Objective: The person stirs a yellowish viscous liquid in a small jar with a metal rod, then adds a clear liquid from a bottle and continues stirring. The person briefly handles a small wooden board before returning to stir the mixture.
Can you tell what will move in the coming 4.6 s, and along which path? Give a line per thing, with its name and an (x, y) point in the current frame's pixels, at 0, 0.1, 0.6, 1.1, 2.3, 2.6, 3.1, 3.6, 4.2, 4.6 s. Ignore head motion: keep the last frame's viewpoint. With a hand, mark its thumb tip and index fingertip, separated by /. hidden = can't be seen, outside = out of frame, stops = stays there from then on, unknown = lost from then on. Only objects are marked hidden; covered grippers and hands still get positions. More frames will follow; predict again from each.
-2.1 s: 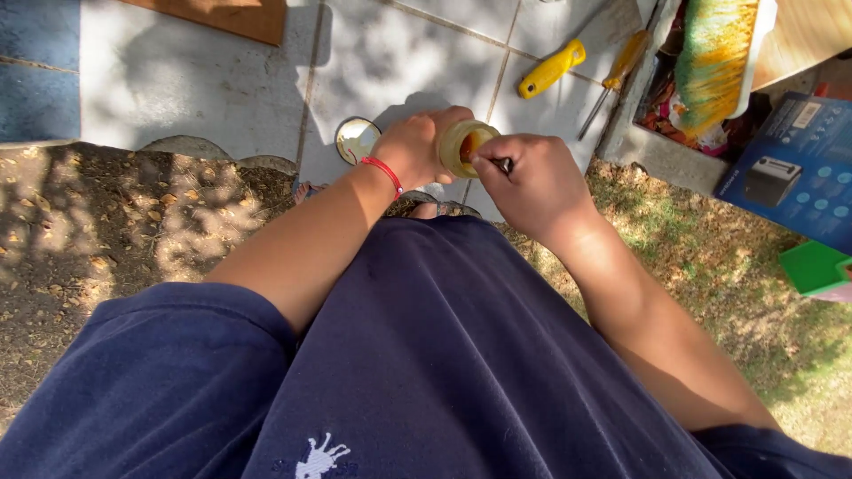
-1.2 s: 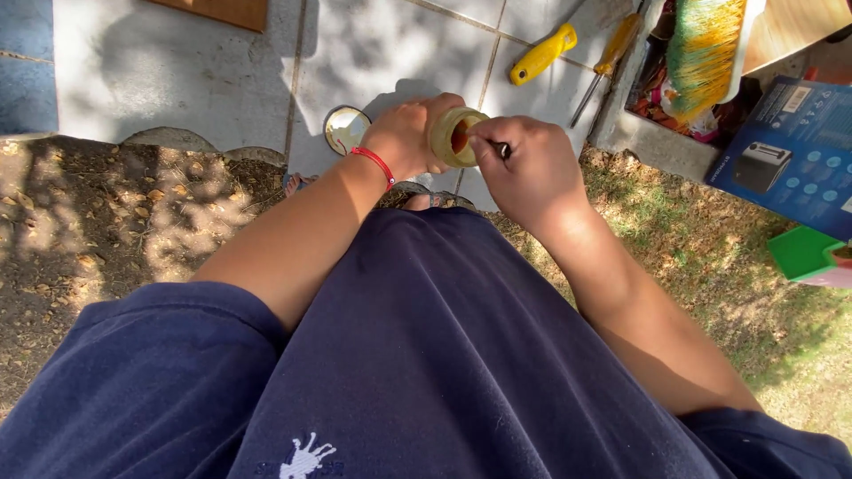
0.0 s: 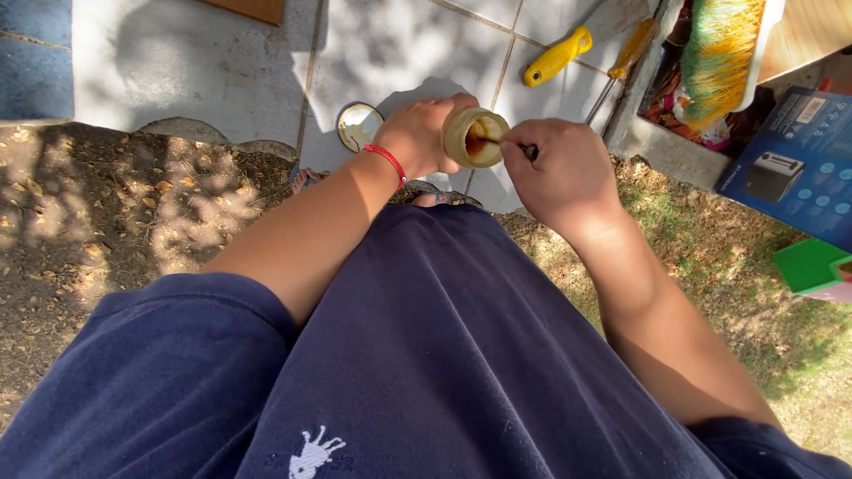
right hand: (508, 144)/(500, 147) (488, 153)/(476, 153) (494, 143)/(483, 140) (500, 138)/(488, 137) (507, 134)/(498, 134) (508, 151)/(497, 154) (495, 154)/(487, 157) (500, 148)/(488, 143) (509, 148)/(498, 152) (482, 142)/(476, 144)

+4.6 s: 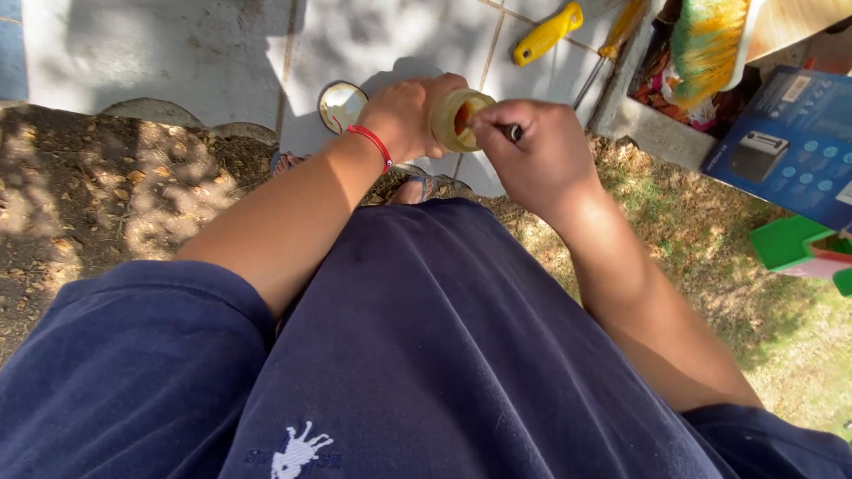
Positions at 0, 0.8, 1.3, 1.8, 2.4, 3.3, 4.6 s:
left hand: (437, 149)/(460, 98) (441, 147)/(459, 104) (459, 151)/(463, 99) (456, 154)/(460, 106) (469, 147)/(454, 110) (472, 148)/(457, 106) (455, 160)/(465, 84)
right hand: (474, 123)/(468, 125) (500, 123)/(490, 139) (500, 130)/(490, 133) (507, 127)/(493, 129) (488, 125)/(476, 125) (499, 130)/(484, 131) (485, 139)/(479, 141)

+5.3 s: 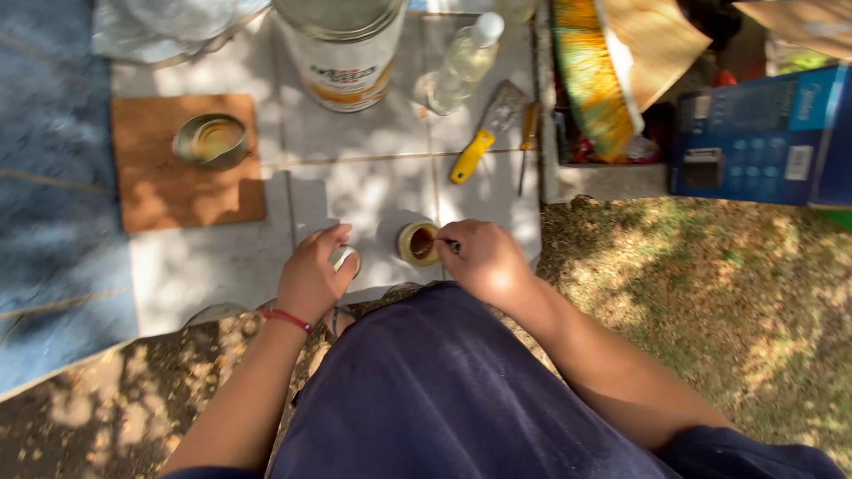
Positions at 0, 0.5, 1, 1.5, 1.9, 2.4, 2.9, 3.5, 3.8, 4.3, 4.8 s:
metal stirring rod: (438, 243) (437, 263) stops
light wooden board with a curved edge: (655, 43) (655, 43) (655, 29) (674, 19) (686, 26) (750, 43) (673, 106) (280, 345) (240, 350) (231, 350) (353, 271)
left hand: (353, 257)/(347, 228) (376, 254)/(374, 227) (361, 304)/(343, 281) (331, 412)/(311, 402) (377, 365)/(359, 353) (363, 383)/(344, 378) (396, 296)/(379, 268) (300, 398)/(288, 379) (260, 400)/(256, 378) (252, 382)/(249, 360) (258, 386)/(270, 374)
right hand: (439, 241)/(437, 240) (475, 283)/(474, 224) (677, 83)/(690, 86) (681, 49)/(686, 33) (689, 63)/(697, 49) (745, 124)/(762, 103) (738, 198)/(733, 190) (370, 303)/(360, 277) (320, 308)/(329, 277) (337, 319)/(346, 272) (551, 338)/(604, 224)

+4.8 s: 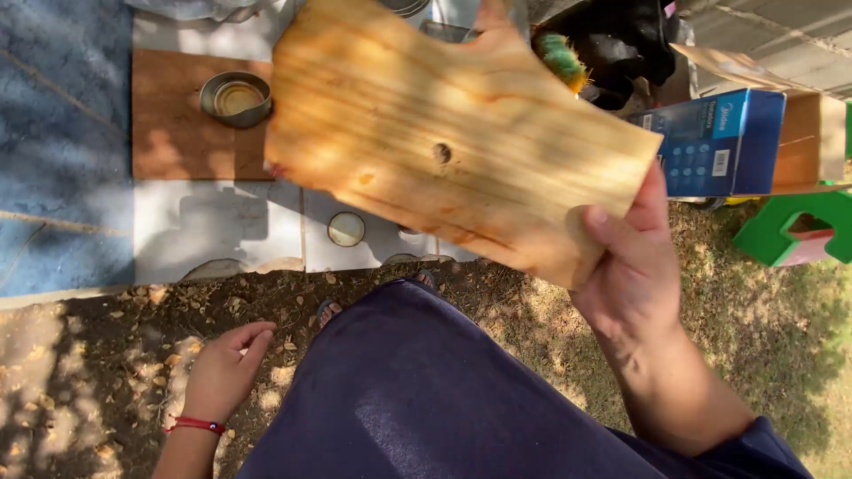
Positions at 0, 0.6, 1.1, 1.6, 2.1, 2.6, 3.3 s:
light wooden board with a curved edge: (453, 140) (715, 56) (650, 64) (588, 72) stops
small open tin can: (236, 98) (236, 98) (236, 98) (239, 102) (218, 62) (249, 72) (259, 69)
left hand: (267, 335)/(275, 329) (296, 378)/(299, 403) (306, 285)/(294, 281) (253, 128)/(200, 75) (223, 86)/(196, 35) (247, 94)/(235, 44) (403, 249)/(398, 176)
right hand: (587, 214)/(621, 139) (709, 98)/(727, 80) unknown

